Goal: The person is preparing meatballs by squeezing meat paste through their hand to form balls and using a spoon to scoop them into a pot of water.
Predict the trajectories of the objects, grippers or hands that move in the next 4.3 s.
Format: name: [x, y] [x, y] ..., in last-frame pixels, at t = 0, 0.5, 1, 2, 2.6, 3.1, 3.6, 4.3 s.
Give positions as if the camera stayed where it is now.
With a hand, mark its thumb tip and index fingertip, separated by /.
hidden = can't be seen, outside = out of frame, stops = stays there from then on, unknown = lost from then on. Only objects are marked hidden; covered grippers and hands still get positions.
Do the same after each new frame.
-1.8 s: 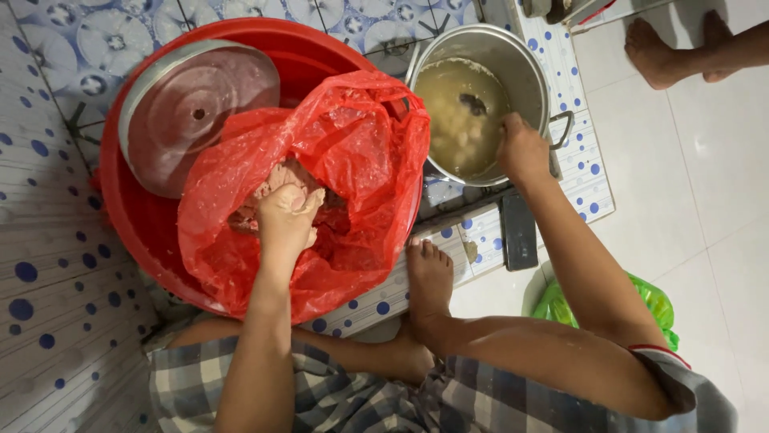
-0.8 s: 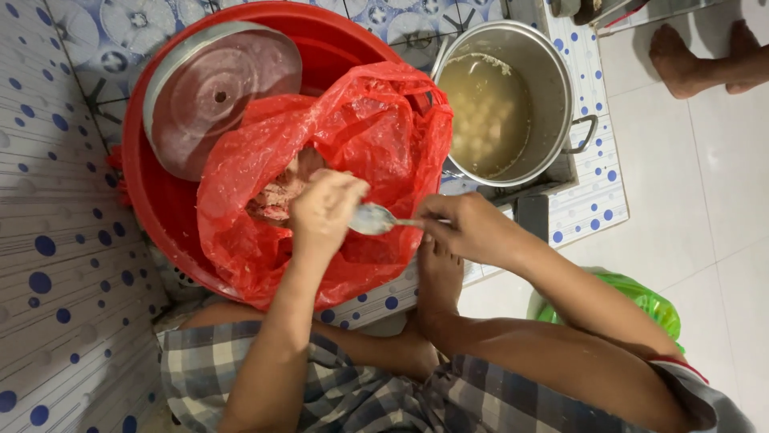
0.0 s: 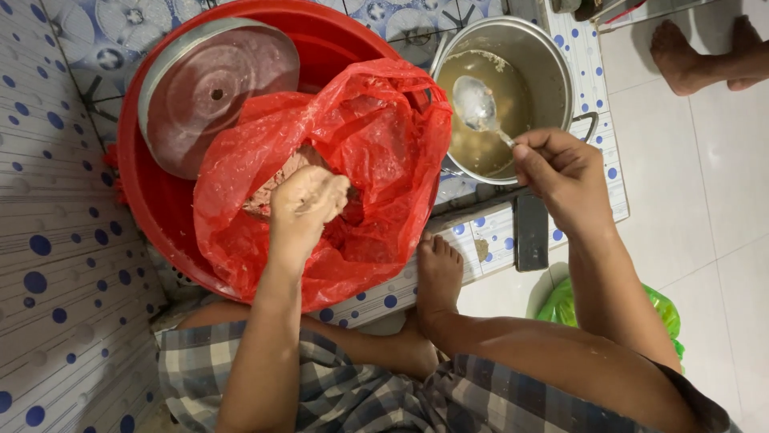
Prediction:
metal spoon: [493, 125] [481, 134] [478, 136] [384, 182] [367, 203] [457, 111] [484, 92] [356, 223]
handful of meat paste: [316, 195] [320, 199] [323, 196] [332, 203] [326, 204] [314, 193] [315, 191] [311, 207]
small meatball: hidden hidden hidden [331, 196] [338, 195] [443, 92] hidden hidden
left hand: [338, 182]/[340, 180] [359, 194]/[343, 203] [361, 195]/[350, 173] [371, 201]/[354, 191] [338, 193]/[338, 200] [337, 189]/[328, 197] [335, 185]/[324, 198] [314, 192]/[300, 201]
right hand: [520, 148]/[512, 143] [511, 153]/[503, 153] [506, 157]/[498, 154] [423, 201]/[408, 193] [398, 219]/[391, 220] [479, 137]/[473, 137] [493, 113]/[490, 103] [384, 230]/[374, 228]

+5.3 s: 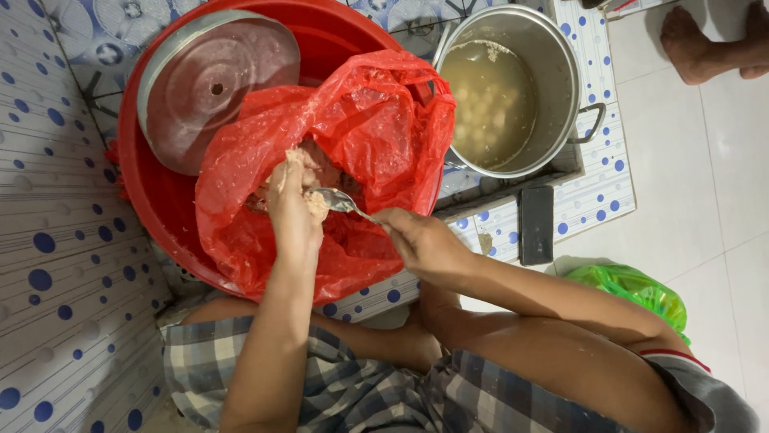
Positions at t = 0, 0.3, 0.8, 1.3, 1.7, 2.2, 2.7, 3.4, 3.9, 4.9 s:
metal spoon: [356, 209] [371, 178] [363, 208] [409, 175] [412, 176] [410, 180] stops
handful of meat paste: [309, 192] [319, 193] [333, 189] [313, 186] [320, 189] [330, 188] [326, 186] [321, 195] [331, 197] [330, 201]
left hand: [292, 156]/[302, 162] [288, 153]/[316, 166] [314, 159]/[335, 177] [326, 156]/[323, 166] [356, 182]/[342, 195] [366, 183]/[355, 186] [350, 185]/[350, 181] [352, 173]/[342, 192] [364, 190]/[352, 174] [358, 187]/[349, 198]
right hand: [392, 231]/[376, 220] [420, 205]/[394, 185] [407, 221]/[381, 204] [440, 200]/[425, 188] [443, 202]/[431, 194] [440, 203]/[428, 197] stops

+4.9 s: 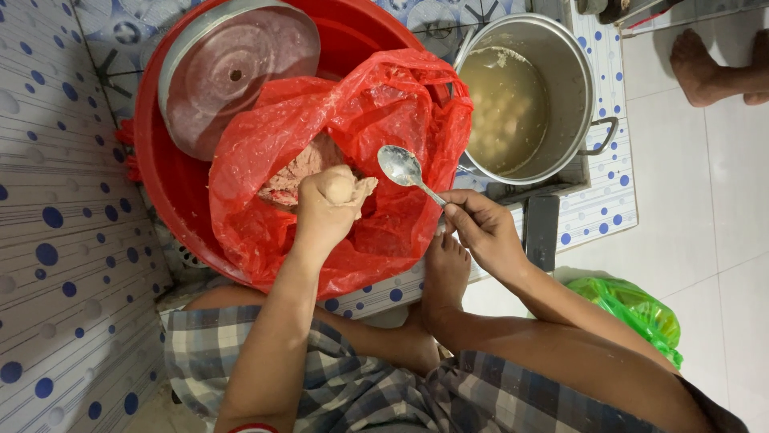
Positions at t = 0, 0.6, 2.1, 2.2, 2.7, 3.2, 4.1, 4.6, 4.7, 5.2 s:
metal spoon: [419, 183] [411, 168] [504, 106] [504, 106] [434, 143] [381, 194] [372, 203] [368, 210] [374, 206] [386, 202]
handful of meat paste: [342, 195] [356, 198] [331, 177] [330, 176] [324, 186] [327, 193] [330, 182] [335, 179] [342, 180] [340, 184]
small meatball: [339, 188] [352, 184] [488, 92] hidden hidden hidden hidden hidden hidden hidden
left hand: [371, 184]/[362, 193] [383, 196]/[371, 175] [350, 172]/[335, 189] [351, 172]/[333, 189] [351, 177]/[320, 182] [326, 165]/[314, 186] [302, 144]/[337, 149] [308, 144]/[337, 156] [311, 155]/[343, 164] [308, 155]/[340, 169]
right hand: [448, 207]/[435, 197] [448, 200]/[431, 184] [517, 126]/[510, 118] [514, 126]/[510, 118] [463, 172]/[451, 158] [414, 217]/[398, 208] [415, 229]/[390, 209] [421, 234]/[393, 215] [420, 229]/[395, 208] [427, 230]/[405, 210]

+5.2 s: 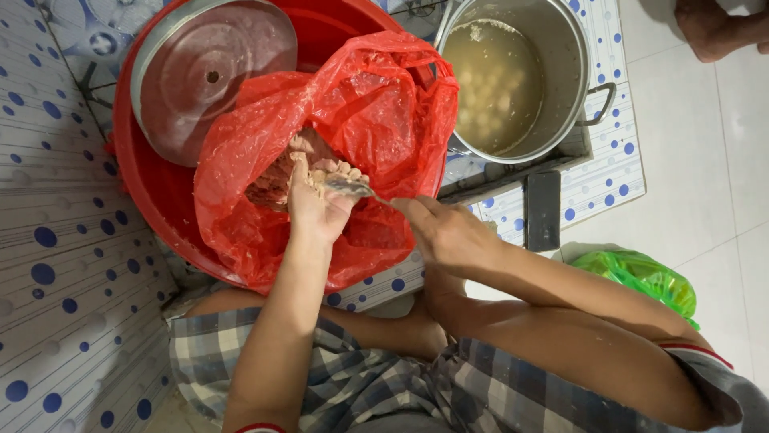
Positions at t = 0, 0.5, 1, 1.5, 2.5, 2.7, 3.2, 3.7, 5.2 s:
metal spoon: [373, 195] [368, 193] [404, 164] [414, 156] [411, 158] [411, 158] [412, 159] [411, 158] [373, 189]
left hand: [295, 153]/[328, 164] [315, 153]/[336, 155] [359, 159]/[341, 158] [356, 168]/[351, 163] [351, 168]/[352, 162] [367, 178]/[354, 164] [359, 176]/[357, 167] [362, 176]/[348, 190] [352, 180]/[347, 188]
right hand: [418, 219]/[393, 201] [407, 218]/[386, 203] [443, 190]/[425, 176] [448, 184]/[433, 171] [449, 184]/[433, 172] [450, 183]/[432, 172] [449, 185]/[433, 173] [448, 184]/[433, 173] [411, 203]/[397, 197]

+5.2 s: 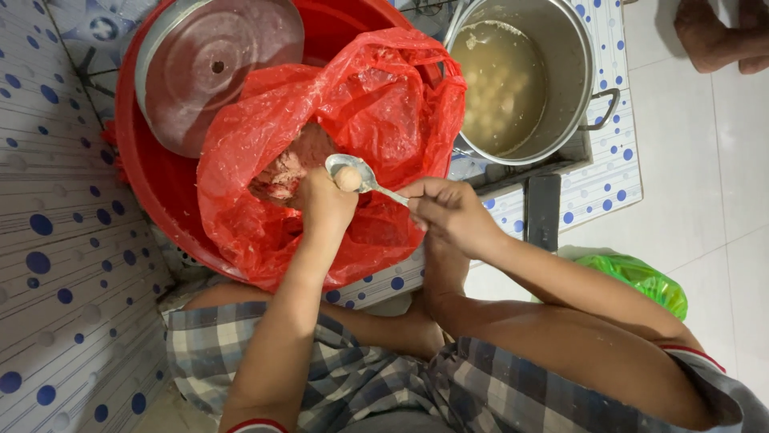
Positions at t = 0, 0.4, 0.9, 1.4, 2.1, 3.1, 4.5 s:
metal spoon: [376, 186] [497, 77] [524, 59] [521, 69] [525, 73] [546, 85] [533, 83]
handful of meat paste: [329, 188] [328, 175] [314, 167] hidden hidden hidden [325, 180]
small meatball: [347, 178] [480, 54] hidden hidden hidden hidden hidden
left hand: [353, 177]/[348, 185] [345, 168]/[330, 186] [335, 167]/[326, 178] [326, 183]/[313, 160] [341, 163]/[334, 163] [349, 156]/[354, 173] [337, 177]/[339, 167]
right hand: [413, 202]/[399, 195] [519, 109]/[511, 99] [534, 83]/[530, 71] [533, 93]/[527, 81] [540, 96]/[532, 83] [563, 112]/[553, 97] [547, 112]/[539, 97]

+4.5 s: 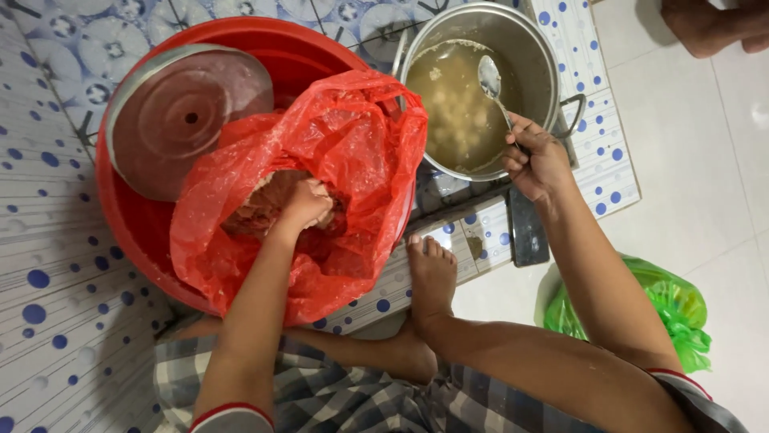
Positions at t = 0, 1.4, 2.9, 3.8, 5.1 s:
metal spoon: [497, 100] [478, 120] [475, 121] [470, 121] [333, 184]
handful of meat paste: [317, 207] [297, 206] [288, 211] [291, 215] [298, 211]
left hand: [328, 203]/[330, 193] [304, 182]/[307, 185] [304, 189]/[304, 193] [319, 191]/[309, 176] [331, 198]/[314, 209]
right hand: [515, 127]/[506, 113] [505, 149]/[492, 132] [501, 151]/[488, 134] [496, 151]/[484, 135] [383, 208]/[359, 196]

